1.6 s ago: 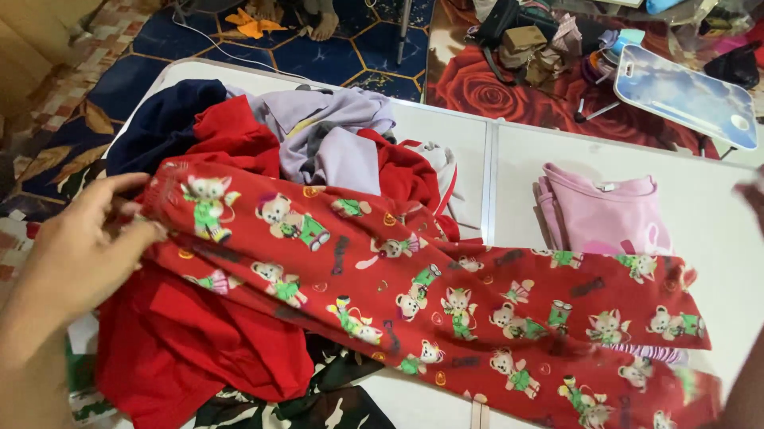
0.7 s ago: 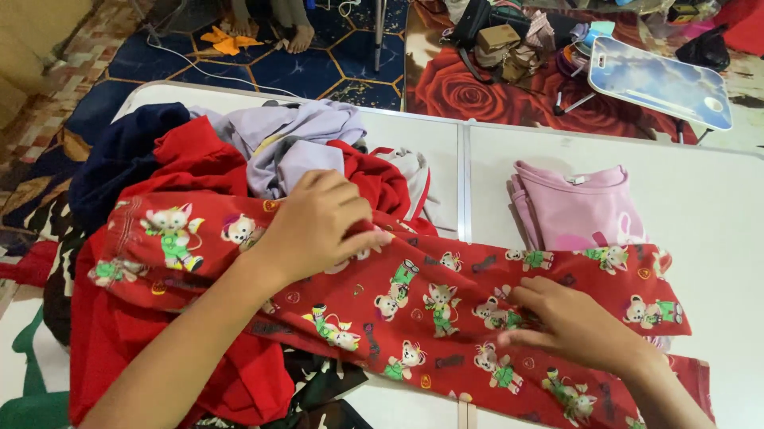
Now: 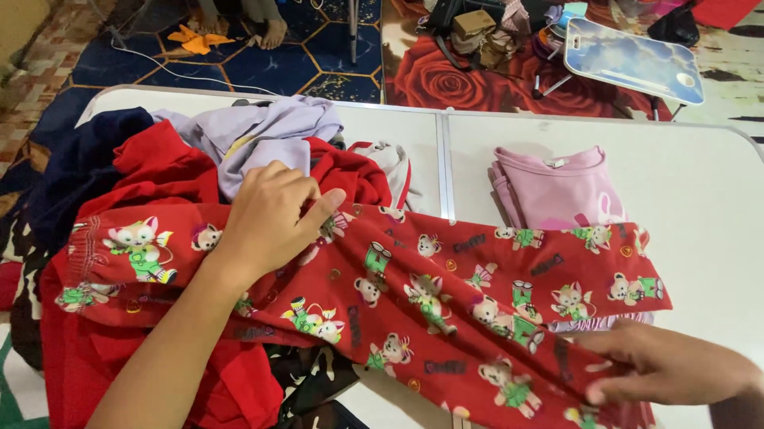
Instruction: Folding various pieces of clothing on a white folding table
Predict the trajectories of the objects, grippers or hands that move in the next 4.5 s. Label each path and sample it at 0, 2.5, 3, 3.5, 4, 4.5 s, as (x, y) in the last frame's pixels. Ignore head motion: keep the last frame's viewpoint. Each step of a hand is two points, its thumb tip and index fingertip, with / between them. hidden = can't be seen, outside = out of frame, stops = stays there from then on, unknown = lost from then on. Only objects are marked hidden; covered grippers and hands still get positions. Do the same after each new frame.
red cartoon-print pants: (382, 286) (411, 274) (417, 268) (390, 250) (344, 249) (310, 265)
left hand: (341, 196)/(308, 216) (249, 240)/(237, 182) (379, 267)/(381, 207) (450, 343)/(448, 257) (378, 286)/(396, 273) (185, 257)/(153, 257)
right hand: (582, 391)/(602, 385) (676, 246)/(673, 224) (708, 248)/(705, 212) (519, 292)/(522, 242) (479, 287)/(438, 221) (437, 232)/(433, 234)

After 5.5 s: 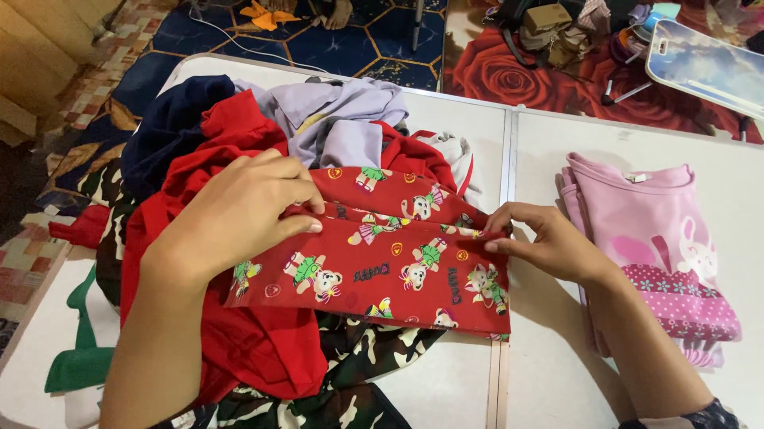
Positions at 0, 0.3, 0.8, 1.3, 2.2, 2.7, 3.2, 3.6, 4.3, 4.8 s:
red cartoon-print pants: (376, 250) (378, 249) (374, 249) (390, 247) (602, 321) (485, 330) (477, 325) (486, 338) (519, 346) (672, 270)
left hand: (316, 229)/(315, 218) (316, 228)/(317, 210) (301, 220)/(300, 206) (359, 272)/(376, 228) (451, 373)/(472, 324) (479, 305)/(498, 277) (428, 325)/(403, 308) (413, 336)/(413, 276) (497, 268)/(518, 241) (718, 209)/(685, 188)
right hand: (488, 247)/(490, 241) (488, 236)/(495, 237) (485, 240)/(496, 227) (482, 250)/(497, 224) (739, 283)/(747, 262) (521, 300)/(504, 263) (493, 293)/(511, 257) (536, 323)/(523, 305) (614, 394)/(645, 350) (737, 310)/(745, 310)

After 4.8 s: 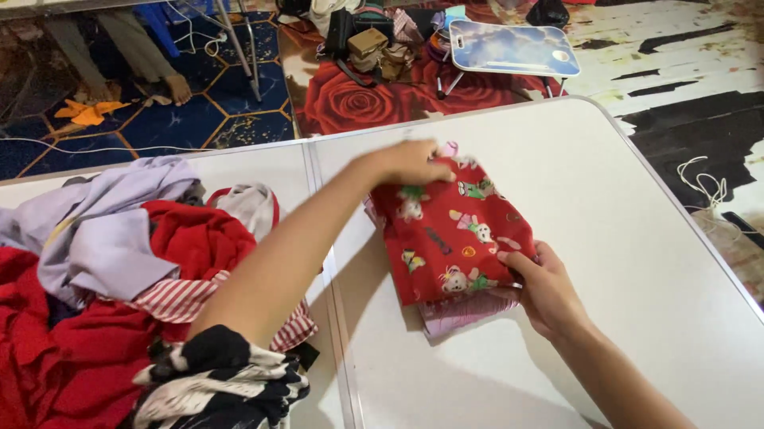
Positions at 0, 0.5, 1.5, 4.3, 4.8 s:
red cartoon-print pants: (454, 232) (462, 222) (500, 242) (263, 283) (224, 246)
left hand: (457, 172)/(443, 162) (440, 147)/(440, 142) (415, 208)/(398, 192) outside outside
right hand: (499, 248)/(510, 243) (501, 243)/(542, 224) (526, 243)/(590, 198) unknown

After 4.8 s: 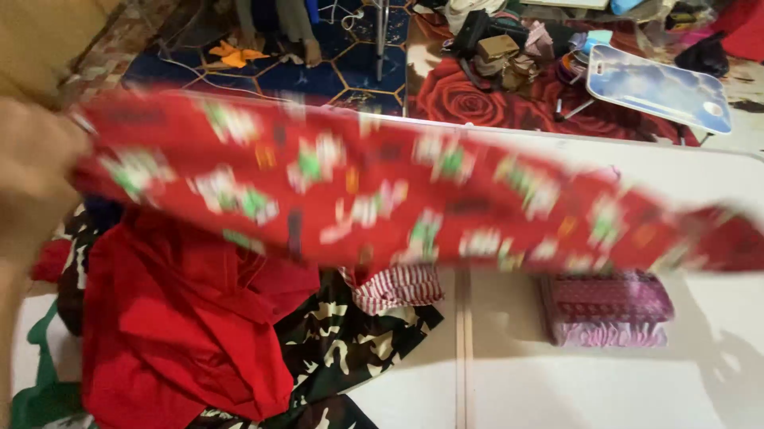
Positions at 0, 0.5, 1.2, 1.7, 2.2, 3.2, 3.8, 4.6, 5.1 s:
red cartoon-print pants: (394, 197) (390, 244) (398, 241) (393, 233) (391, 245) (397, 235) (289, 198) (307, 229) (450, 312)
left hand: (70, 128)/(79, 152) (127, 230)/(133, 221) (226, 158)/(216, 162) (207, 150)/(195, 142) (335, 318)/(327, 297) (351, 287)/(362, 245) (202, 167)/(208, 138) (217, 172)/(205, 168) (339, 220)/(331, 192)

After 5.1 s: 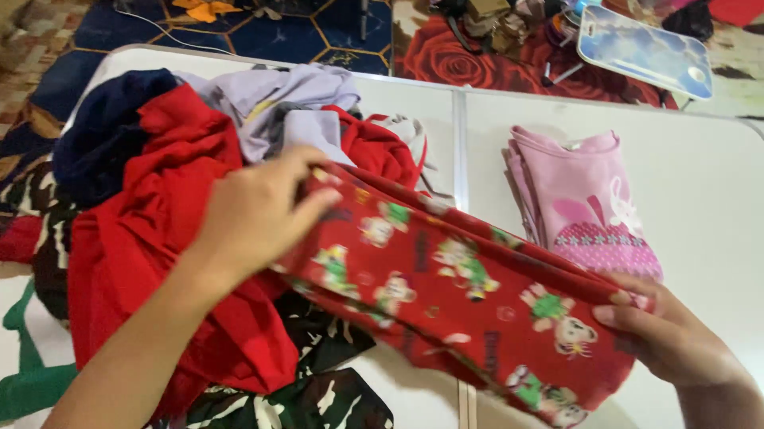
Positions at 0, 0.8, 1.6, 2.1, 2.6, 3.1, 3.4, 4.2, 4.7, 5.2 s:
red cartoon-print pants: (448, 286) (519, 345) (439, 306) (562, 274) (603, 205) (600, 199) (610, 185) (612, 191) stops
left hand: (333, 196)/(323, 165) (479, 271)/(468, 248) (410, 300)/(396, 232) (518, 223)/(498, 220) (589, 133)/(553, 138) (559, 128)/(537, 136) (592, 250)/(559, 240) (576, 191)/(546, 180) (565, 121)/(553, 115) (534, 137)/(523, 134)
right hand: (595, 313)/(565, 286) (607, 323)/(604, 332) (475, 275)/(481, 275) (624, 220)/(596, 222) (656, 217)/(643, 230) (647, 214)/(655, 217) (624, 218)/(642, 191) (572, 244)/(589, 199) stops

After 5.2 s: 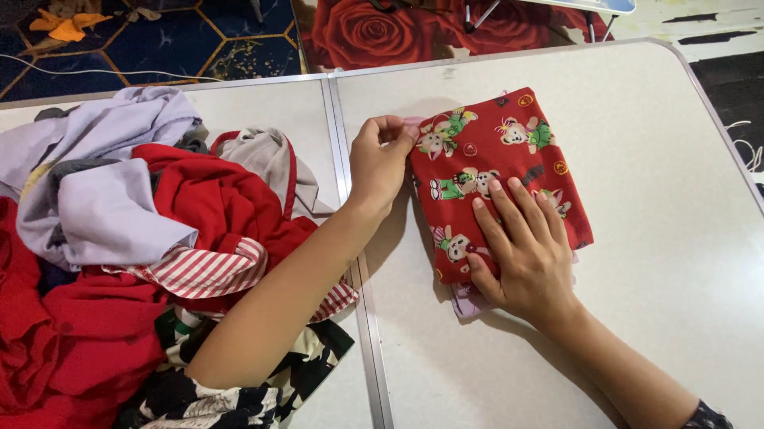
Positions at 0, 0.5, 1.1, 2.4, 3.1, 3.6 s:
left hand: (411, 125)/(400, 123) (467, 149)/(486, 135) (413, 155)/(435, 146) (439, 165)/(441, 155) (442, 163)/(467, 140) (491, 215)/(497, 157)
right hand: (469, 253)/(475, 200) (439, 286)/(478, 208) (456, 284)/(469, 266) (501, 270)/(483, 255) (482, 250)/(505, 213) (441, 270)/(502, 197)

